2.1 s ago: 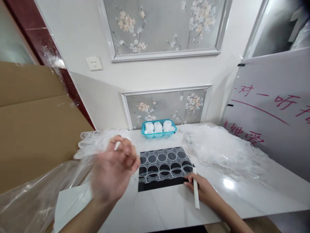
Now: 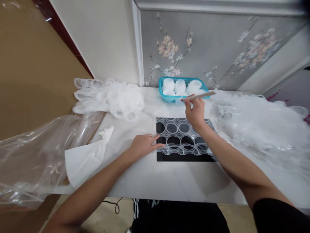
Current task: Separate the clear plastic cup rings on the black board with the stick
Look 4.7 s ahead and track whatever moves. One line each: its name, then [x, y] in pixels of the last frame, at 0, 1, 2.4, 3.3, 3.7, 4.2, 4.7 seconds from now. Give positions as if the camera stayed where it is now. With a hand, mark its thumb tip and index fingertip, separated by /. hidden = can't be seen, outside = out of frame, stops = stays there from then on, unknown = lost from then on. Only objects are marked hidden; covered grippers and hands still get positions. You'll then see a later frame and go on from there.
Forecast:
white stick: [200, 96] [174, 134] [200, 122] [199, 129] [198, 132] [192, 133] [214, 119]
left hand: [164, 146]/[159, 136] [174, 147]/[168, 137] [175, 144]/[166, 140] [187, 145]/[181, 136] [187, 144]/[181, 136] [187, 144]/[180, 137] [187, 142]/[180, 136]
right hand: [183, 106]/[178, 107] [175, 133]/[170, 134] [191, 126]/[187, 127] [189, 132]/[184, 130] [189, 132]/[184, 131] [188, 134]/[183, 134] [201, 125]/[200, 128]

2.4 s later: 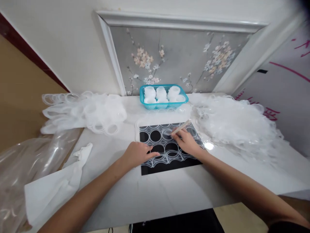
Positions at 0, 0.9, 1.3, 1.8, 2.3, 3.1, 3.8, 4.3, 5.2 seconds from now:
white stick: [181, 127] [181, 134] [181, 137] [175, 139] [193, 124] [183, 133] [192, 127] [210, 127] [195, 135]
left hand: [159, 155]/[152, 150] [172, 153]/[166, 144] [171, 152]/[166, 144] [172, 152]/[166, 145] [171, 150]/[165, 143] [170, 151]/[165, 146] [170, 150]/[165, 145] [183, 149]/[177, 139] [182, 150]/[177, 139]
right hand: [173, 133]/[170, 134] [172, 139]/[168, 138] [172, 139]/[168, 139] [172, 141]/[168, 142] [182, 130]/[182, 134] [174, 138]/[169, 138] [188, 129]/[185, 131] [195, 128]/[190, 128] [186, 137]/[182, 137]

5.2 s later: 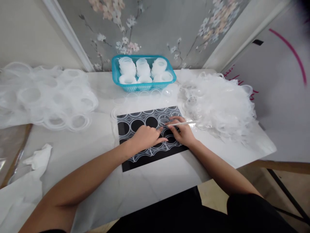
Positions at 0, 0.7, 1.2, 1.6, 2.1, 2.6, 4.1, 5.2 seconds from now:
white stick: [180, 124] [178, 123] [207, 109] [187, 118] [183, 122] [260, 72] [130, 124] [148, 119]
left hand: [166, 140]/[161, 127] [167, 140]/[161, 128] [169, 139]/[160, 130] [170, 139]/[167, 126] [171, 141]/[167, 127] [170, 141]/[166, 128] [134, 154]/[125, 140] [132, 149]/[128, 136]
right hand: [170, 126]/[166, 126] [168, 128]/[165, 128] [191, 110]/[187, 110] [182, 121]/[179, 120] [179, 126]/[174, 124] [237, 87]/[238, 85] [125, 135]/[124, 136] [138, 128]/[139, 130]

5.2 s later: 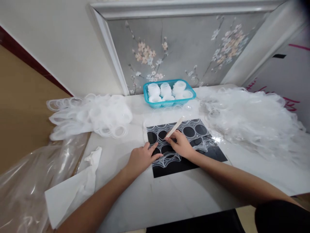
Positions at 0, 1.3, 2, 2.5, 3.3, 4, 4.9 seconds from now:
white stick: [174, 128] [189, 127] [173, 142] [194, 120] [251, 107] [246, 107] [245, 112]
clear plastic sheet of die-cut rings: [179, 140] [179, 140] [179, 140] [179, 140] [179, 140] [174, 133] [191, 133]
bunch of clear plastic rings: hidden hidden hidden hidden hidden [225, 116] [226, 124]
left hand: [161, 155]/[156, 143] [180, 147]/[170, 137] [181, 149]/[169, 141] [178, 144]/[171, 138] [187, 136]/[171, 140] [205, 139]/[201, 140] [186, 130]/[176, 129]
right hand: [166, 136]/[167, 138] [178, 133]/[176, 134] [175, 137]/[171, 138] [186, 125]/[185, 126] [229, 105]/[228, 108] [241, 110]/[236, 114] [237, 128]/[233, 130]

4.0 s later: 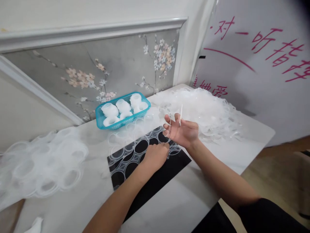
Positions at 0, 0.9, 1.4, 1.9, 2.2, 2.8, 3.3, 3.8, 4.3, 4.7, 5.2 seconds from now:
white stick: [181, 115] [177, 124] [176, 151] [159, 137] [163, 132] [163, 140] [191, 103] [172, 133] [172, 137] [203, 79] [180, 145]
clear plastic sheet of die-cut rings: [141, 152] [144, 158] [147, 169] [145, 165] [145, 165] [145, 165] [145, 165] [145, 165] [145, 165] [145, 165] [146, 169]
bunch of clear plastic rings: [169, 127] [168, 139] hidden hidden hidden hidden hidden hidden hidden hidden [178, 163]
left hand: [168, 150]/[166, 150] [139, 155]/[132, 154] outside [166, 173]/[157, 158] [171, 174]/[159, 154] [171, 175]/[160, 154] [175, 177]/[159, 158] [178, 164]/[167, 146] [180, 165]/[167, 146] [179, 168]/[170, 147] [106, 159]/[106, 161]
right hand: [178, 119]/[177, 123] [175, 142]/[176, 143] [185, 168]/[186, 171] [159, 148]/[158, 147] [160, 145]/[159, 145] [160, 147]/[159, 146] [178, 116]/[172, 114] [169, 137]/[169, 136] [169, 143]/[170, 143] [185, 94]/[183, 93] [172, 149]/[174, 151]

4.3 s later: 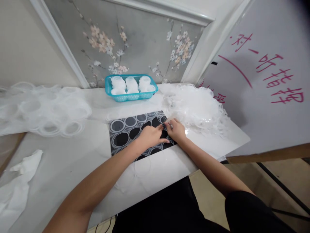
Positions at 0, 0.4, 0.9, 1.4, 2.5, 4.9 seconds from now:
white stick: [169, 120] [211, 74] [176, 123] [158, 103] hidden [130, 131]
clear plastic sheet of die-cut rings: [140, 135] [140, 135] [140, 140] [144, 152] stops
bunch of clear plastic rings: hidden hidden [170, 137] [152, 120] [144, 120] [137, 140]
left hand: [170, 141]/[163, 127] [169, 141]/[165, 127] [107, 122]/[106, 124] [147, 120]/[142, 127] [140, 136]/[143, 138] [135, 149]/[139, 152]
right hand: [166, 124]/[166, 126] [192, 83]/[191, 82] [169, 125]/[170, 127] [151, 108]/[152, 109] [135, 107]/[139, 98] [130, 167]/[119, 117]

